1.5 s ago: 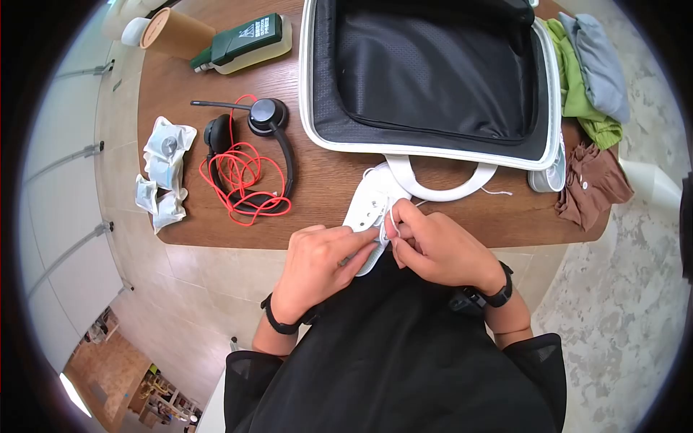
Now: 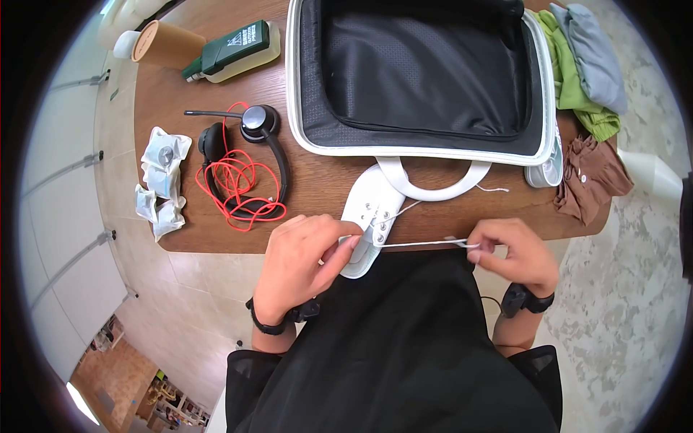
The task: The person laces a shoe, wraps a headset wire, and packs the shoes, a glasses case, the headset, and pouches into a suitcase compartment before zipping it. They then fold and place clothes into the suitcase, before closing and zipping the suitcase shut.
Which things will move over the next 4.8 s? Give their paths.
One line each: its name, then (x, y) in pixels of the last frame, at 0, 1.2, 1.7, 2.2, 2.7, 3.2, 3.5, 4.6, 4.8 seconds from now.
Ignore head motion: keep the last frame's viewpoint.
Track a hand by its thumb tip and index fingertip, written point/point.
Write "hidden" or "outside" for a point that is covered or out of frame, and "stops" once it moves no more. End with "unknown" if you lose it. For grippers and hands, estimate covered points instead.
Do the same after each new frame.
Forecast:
white shoelace: (422, 244) (379, 230) (376, 233) (374, 230) (373, 229) (373, 239) (370, 242) (465, 219) (467, 228)
left hand: (355, 241)/(356, 238) (355, 249)/(366, 236) (355, 249)/(367, 231) (362, 234)/(365, 224) (367, 235)/(363, 228) (360, 251)/(358, 244) (357, 251)/(356, 243) (349, 254)/(351, 250) (348, 247)/(351, 241)
right hand: (470, 262)/(475, 254) (394, 226)/(389, 217) (380, 229)/(385, 222) (381, 226)/(390, 220) (383, 228)/(383, 221) (379, 250)/(375, 239) (374, 248)/(375, 241) (543, 224)/(550, 183) (613, 236)/(600, 210)

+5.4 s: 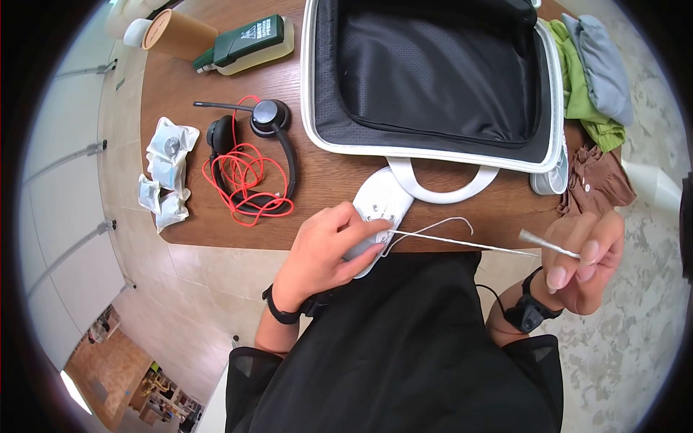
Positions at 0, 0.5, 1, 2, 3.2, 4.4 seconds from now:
white sneaker: (379, 214) (376, 221) (369, 224) stops
white shoelace: (471, 244) (405, 238) (384, 233) (384, 220) (383, 232) (381, 240)
left hand: (374, 247)/(382, 232) (359, 256)/(362, 245) (353, 238)/(358, 222) (355, 237)/(346, 225) (353, 237)/(356, 224) (355, 239)/(352, 230)
right hand: (582, 270)/(587, 246) (424, 219)/(418, 210) (388, 222)/(384, 213) (374, 216)/(369, 210) (386, 217)/(379, 209) (376, 221)/(370, 212)

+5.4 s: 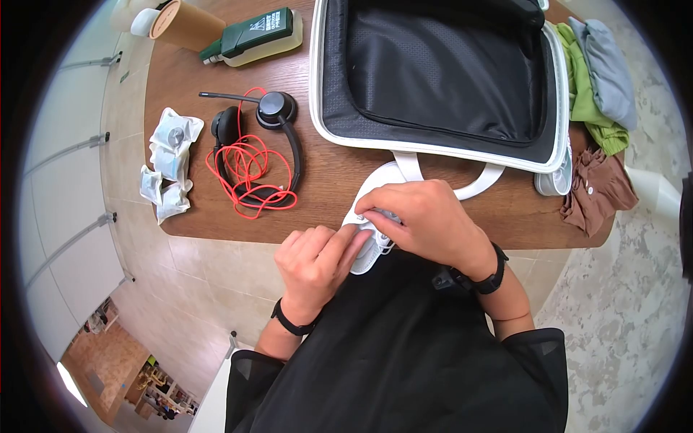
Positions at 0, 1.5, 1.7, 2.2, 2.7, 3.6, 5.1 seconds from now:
white sneaker: (375, 219) (379, 218) (379, 218) (388, 224) (391, 222) (395, 234) (383, 220)
white shoelace: (382, 235) (386, 250) (386, 250) (391, 245) (392, 241) (436, 272) (376, 263)
left hand: (360, 235)/(353, 231) (294, 241)/(285, 238) (281, 230)/(272, 228) (273, 241)/(265, 241) (278, 251)/(268, 251) (429, 305)/(427, 305) (376, 259)/(376, 237)
right hand: (373, 216)/(369, 211) (408, 265)/(405, 248) (412, 270)/(420, 267) (448, 257)/(447, 259) (464, 244)/(463, 245) (441, 279)/(432, 234) (385, 288)/(384, 280)

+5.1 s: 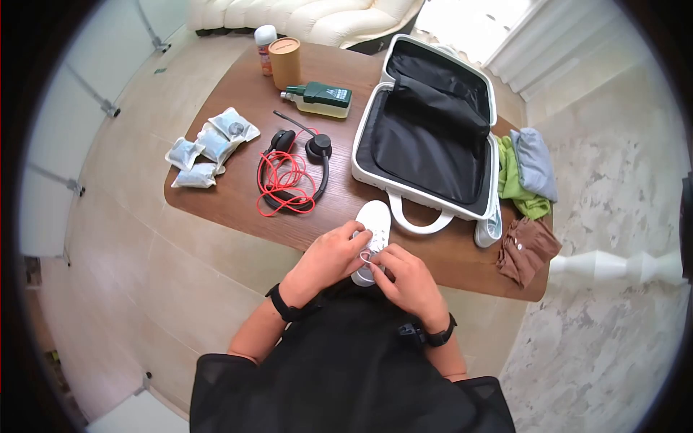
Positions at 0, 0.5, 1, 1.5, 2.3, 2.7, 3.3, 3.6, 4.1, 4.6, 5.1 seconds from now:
white sneaker: (371, 236) (374, 241) (376, 238) (383, 239) (416, 131) (401, 124) (394, 121) (393, 121) (393, 121) (393, 123) (395, 135)
white shoelace: (367, 255) (376, 245) (379, 242) (387, 233) (420, 129) (404, 122) (394, 121) (393, 120) (393, 122) (394, 123) (395, 135)
white sneaker: (491, 219) (491, 219) (498, 218) (503, 217) (513, 185) (491, 148) (423, 125) (421, 122) (421, 125) (425, 123) (427, 133)
left hand: (365, 257)/(371, 237) (363, 261)/(371, 243) (376, 287)/(371, 269) (362, 286)/(364, 266) (404, 153)/(404, 146) (390, 149)/(392, 143) (384, 153)/(384, 145) (385, 154)/(383, 146) (385, 156)/(384, 145) (385, 156)/(384, 147) (389, 174)/(390, 163)
right hand: (374, 269)/(374, 264) (408, 274)/(406, 268) (488, 243)/(498, 233) (503, 237)/(503, 236) (510, 217)/(510, 217) (486, 182)/(487, 178) (411, 145)/(410, 155) (404, 147)/(405, 154) (401, 147)/(405, 153) (401, 152)/(406, 151) (404, 169)/(411, 163)

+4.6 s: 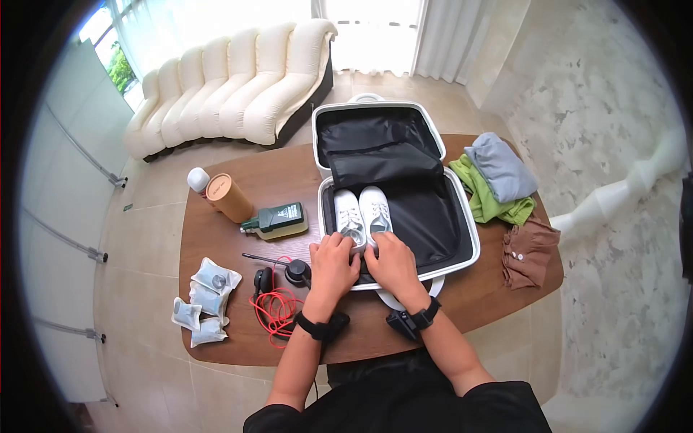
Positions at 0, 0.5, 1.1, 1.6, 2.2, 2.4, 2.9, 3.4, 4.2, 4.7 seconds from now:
white sneaker: (349, 220) (357, 233) (363, 242) (387, 256) (381, 246) (381, 243) (377, 247) (385, 263) stops
white shoelace: (350, 221) (357, 234) (365, 240) (388, 256) (384, 243) (384, 242) (377, 246) (383, 263) stops
white sneaker: (376, 215) (383, 228) (383, 225) (378, 227) (374, 217) (374, 215) (379, 235) stops
left hand: (356, 256)/(352, 248) (367, 272)/(363, 263) (356, 279)/(345, 234) (357, 280)/(348, 235) (358, 279)/(355, 242) (358, 280)/(357, 245) (357, 279)/(362, 254) (360, 296)/(367, 274) (267, 244)/(264, 219) (280, 231)/(278, 207)
right hand: (369, 247)/(373, 240) (378, 262)/(382, 251) (380, 254)/(391, 249) (407, 237)/(401, 235) (396, 225)/(395, 221) (397, 221)/(396, 219) (395, 241)/(397, 233) (417, 290)/(427, 292) (417, 293)/(427, 297) (419, 293)/(428, 297)

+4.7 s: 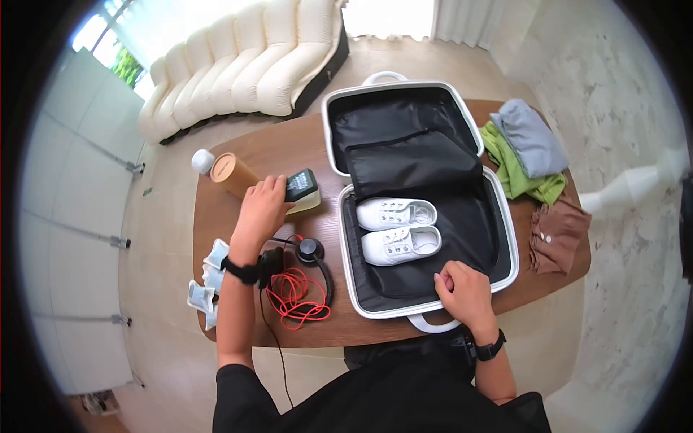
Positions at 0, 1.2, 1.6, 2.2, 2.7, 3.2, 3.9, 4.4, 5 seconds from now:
dark green bottle: (295, 187) (421, 279) (405, 280) (405, 278) (405, 278) hidden hidden hidden hidden
frosted bottle of yellowish liquid: (302, 202) (302, 202) (302, 202) (302, 202) (308, 196) (422, 276) (437, 269) (435, 271) (412, 277)
left hand: (290, 209)/(286, 183) (408, 288)/(410, 268) (394, 305)/(395, 288) (291, 212)/(293, 172) (301, 218)/(307, 173) (401, 299)/(432, 239) (429, 293)/(446, 242) (429, 294)/(439, 247) (400, 299)/(391, 293)
right hand: (438, 277)/(448, 283) (444, 279)/(453, 280) (433, 282)/(440, 276) (440, 267)/(450, 274) (439, 268)/(450, 274) (446, 294)/(448, 283) (452, 304)/(457, 303) (455, 278)/(465, 256) (438, 275)/(452, 276)

